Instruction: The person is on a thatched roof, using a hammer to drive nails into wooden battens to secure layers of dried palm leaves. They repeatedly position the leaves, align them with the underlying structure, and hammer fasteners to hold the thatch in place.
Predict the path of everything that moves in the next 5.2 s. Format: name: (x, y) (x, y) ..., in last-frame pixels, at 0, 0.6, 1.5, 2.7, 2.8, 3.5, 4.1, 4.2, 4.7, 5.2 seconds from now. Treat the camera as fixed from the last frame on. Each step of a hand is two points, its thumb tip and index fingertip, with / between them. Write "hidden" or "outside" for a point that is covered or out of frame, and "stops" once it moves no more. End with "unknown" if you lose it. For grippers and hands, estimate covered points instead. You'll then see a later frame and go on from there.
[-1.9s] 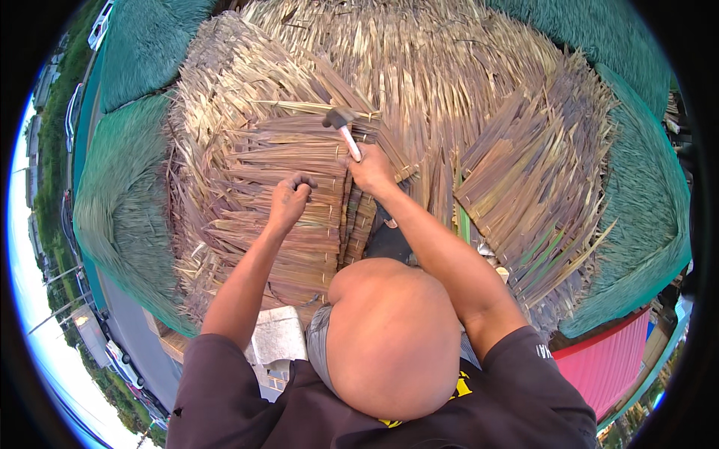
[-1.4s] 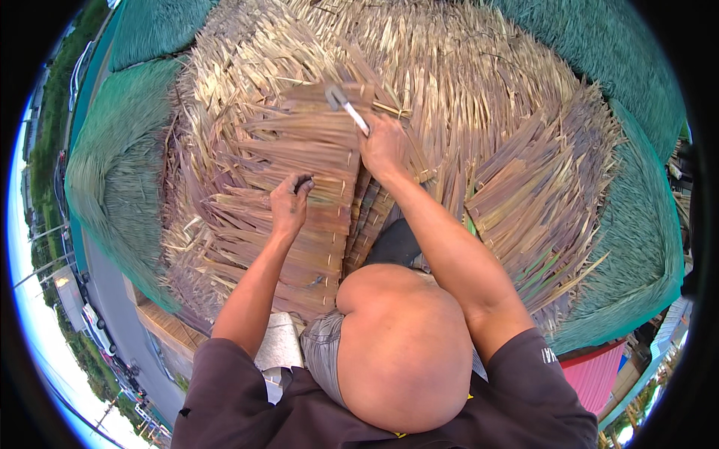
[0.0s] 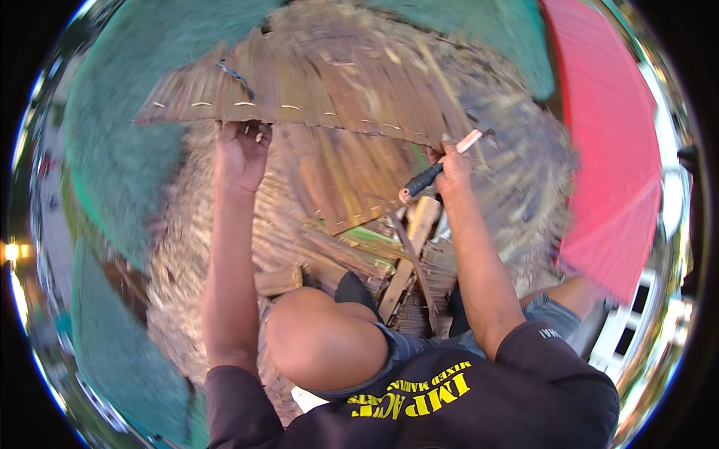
claw hammer with black grip: (452, 155) (541, 242) (448, 290) (460, 267) (463, 266) (447, 264) (450, 253) (450, 248) (465, 227) (455, 221)
brown stitched palm thatch panel: (315, 90) (490, 97) (470, 195) stops
left hand: (233, 117)/(235, 104) (480, 102)/(485, 103) (421, 156)/(417, 154) (435, 231)/(437, 227) (434, 231)/(436, 227) (435, 219)/(447, 218) (440, 246)/(447, 239) (441, 233)/(448, 226) (424, 195)/(427, 192) (424, 196)/(429, 192)
right hand: (443, 135)/(448, 136) (551, 227)/(548, 228) (452, 277)/(449, 279) (454, 266)/(454, 272) (457, 266)/(457, 272) (445, 258)/(445, 262) (445, 244)/(440, 250) (447, 236)/(440, 244) (457, 236)/(473, 212) (447, 232)/(462, 202)

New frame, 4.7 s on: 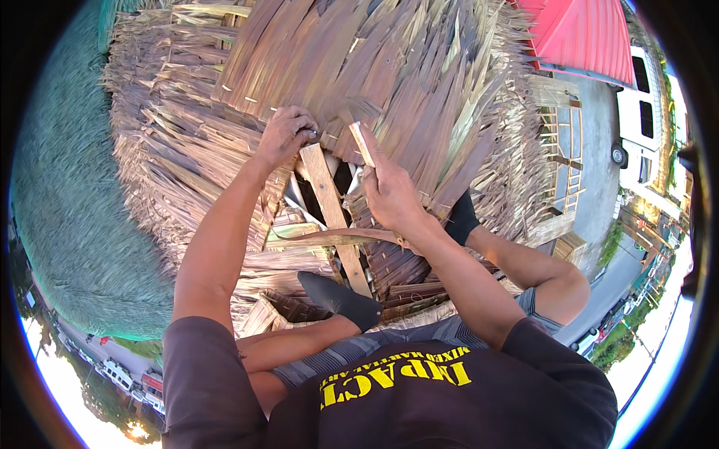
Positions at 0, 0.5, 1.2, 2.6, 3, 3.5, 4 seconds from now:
claw hammer with black grip: (368, 155) (350, 158) (343, 137) (257, 363) (255, 398) (161, 341) (130, 349)
yellow-green palm thatch panel: hidden hidden hidden (339, 382) (317, 430) (208, 409) (181, 382)
left hand: (310, 135)/(312, 128) (311, 136)/(313, 127) (281, 147)/(295, 127) (315, 370)/(297, 381) (250, 413)/(236, 412) (186, 375)/(185, 370) (153, 380)/(146, 376)
right hand: (368, 173)/(366, 127) (352, 176)/(340, 128) (350, 165)/(339, 121) (263, 365)/(260, 363) (253, 392)/(258, 411) (167, 339)/(159, 344) (130, 348)/(119, 358)

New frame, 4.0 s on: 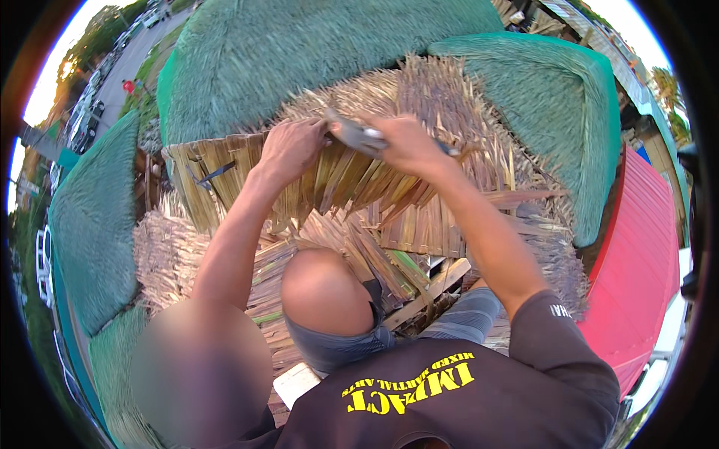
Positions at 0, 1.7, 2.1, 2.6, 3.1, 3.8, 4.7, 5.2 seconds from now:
claw hammer with black grip: (380, 138) (377, 98) (446, 120) (436, 132) (448, 168) (422, 177) (424, 165) (407, 139)
yellow-green palm thatch panel: (315, 174) (354, 152) (400, 196) (395, 193) (386, 214) (370, 241) (377, 215) (378, 197)
left hand: (320, 141)/(317, 131) (345, 111)/(345, 107) (397, 143)/(399, 134) (404, 142)/(399, 128) (416, 178)/(410, 168) (388, 200)/(379, 185) (383, 146)/(375, 139) (379, 145)/(375, 134)
right hand: (380, 139)/(365, 117) (386, 102)/(376, 92) (443, 141)/(423, 129) (425, 145)/(430, 136) (444, 179)/(444, 169) (420, 192)/(419, 177) (398, 146)/(407, 150) (400, 144)/(404, 136)

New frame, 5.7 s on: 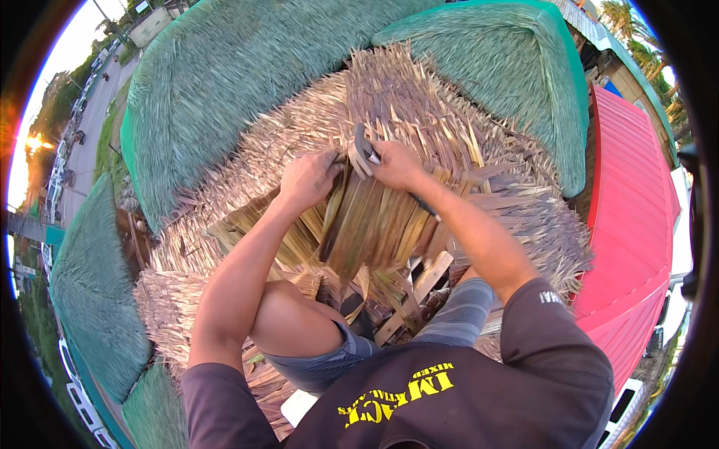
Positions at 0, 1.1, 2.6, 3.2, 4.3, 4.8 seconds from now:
claw hammer with black grip: (380, 164) (377, 186) (388, 190) (382, 195) (570, 196) (554, 287)
yellow-green palm thatch panel: (337, 219) (338, 234) (338, 239) (343, 230) (339, 158) (364, 160)
small yellow-brown thatch section: hidden hidden hidden hidden (538, 207) (539, 299)
left hand: (340, 169)/(332, 164) (334, 174)/(330, 164) (344, 187)/(337, 180) (355, 188)/(352, 179) (333, 133)/(328, 118) (372, 110)/(375, 92)
right hand: (362, 163)/(367, 159) (350, 171)/(357, 166) (361, 170)/(379, 170) (372, 182)/(376, 175) (569, 178)/(575, 172) (555, 260)/(570, 269)

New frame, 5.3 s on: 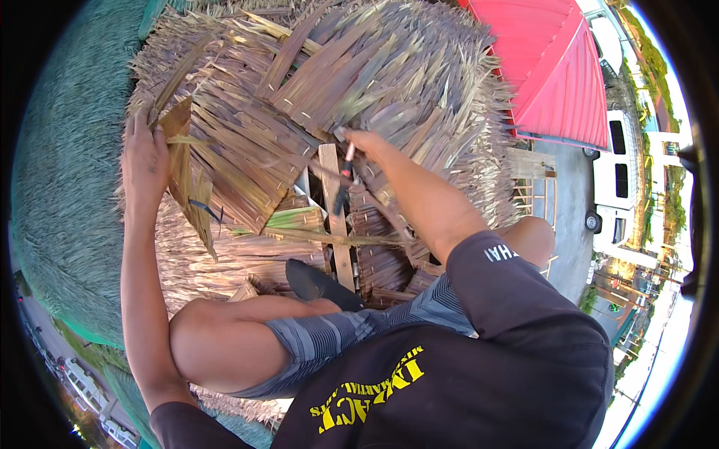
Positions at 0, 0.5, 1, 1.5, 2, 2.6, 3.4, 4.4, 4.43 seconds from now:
claw hammer with black grip: (348, 164) (367, 179) (329, 130) (98, 280) (183, 418) (178, 151) (322, 152) (315, 138) (315, 137)
yellow-green palm thatch panel: (188, 163) (187, 141) (211, 191) (111, 301) outside (145, 242) (239, 178) (250, 175) (250, 175)
left hand: (153, 127)/(146, 101) (180, 85)/(179, 73) (229, 114)/(226, 118) (176, 384)/(183, 375) (367, 367)/(364, 368) (210, 387)/(217, 392) (298, 179)/(303, 180) (291, 191)/(294, 190) (291, 192)/(294, 190)
right hand: (335, 131)/(340, 138) (359, 141)/(359, 145) (294, 111)/(303, 105) (109, 309)/(97, 294) (185, 438)/(186, 437) (144, 159)/(152, 145) (301, 150)/(310, 153) (295, 137)/(306, 132) (293, 139)/(304, 134)

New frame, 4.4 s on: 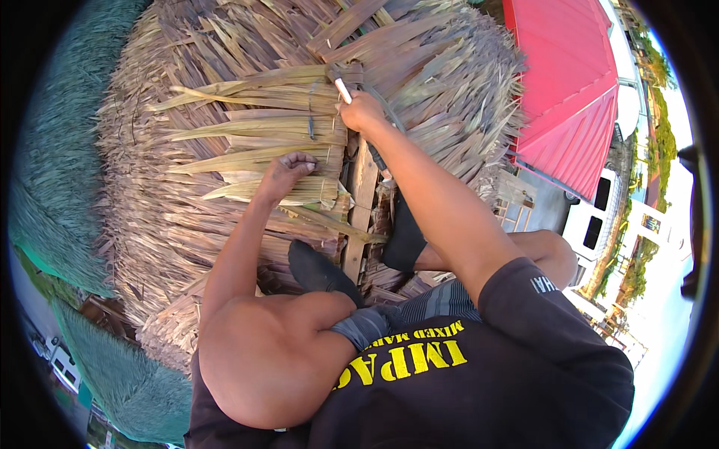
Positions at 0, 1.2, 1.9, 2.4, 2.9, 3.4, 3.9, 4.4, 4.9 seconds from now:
claw hammer with black grip: (356, 113) (383, 165) (367, 190) (357, 171) (356, 171) (351, 154) (362, 175) stops
yellow-green palm thatch panel: (275, 135) (293, 128) (285, 134) stops
left hand: (313, 165)/(316, 163) (335, 183)/(332, 174) (334, 189)/(336, 170) (330, 199)/(325, 163) (326, 206)/(329, 165) (321, 206)/(329, 163) (332, 191)/(332, 166) (320, 180)/(318, 171) (333, 187)/(330, 177)
right hand: (333, 107)/(344, 105) (379, 171)/(390, 168) (370, 201)/(375, 187) (362, 184)/(372, 174) (361, 182)/(369, 171) (359, 173)/(368, 166) (342, 172)/(350, 179) (340, 170)/(350, 175) (348, 171)/(358, 175)

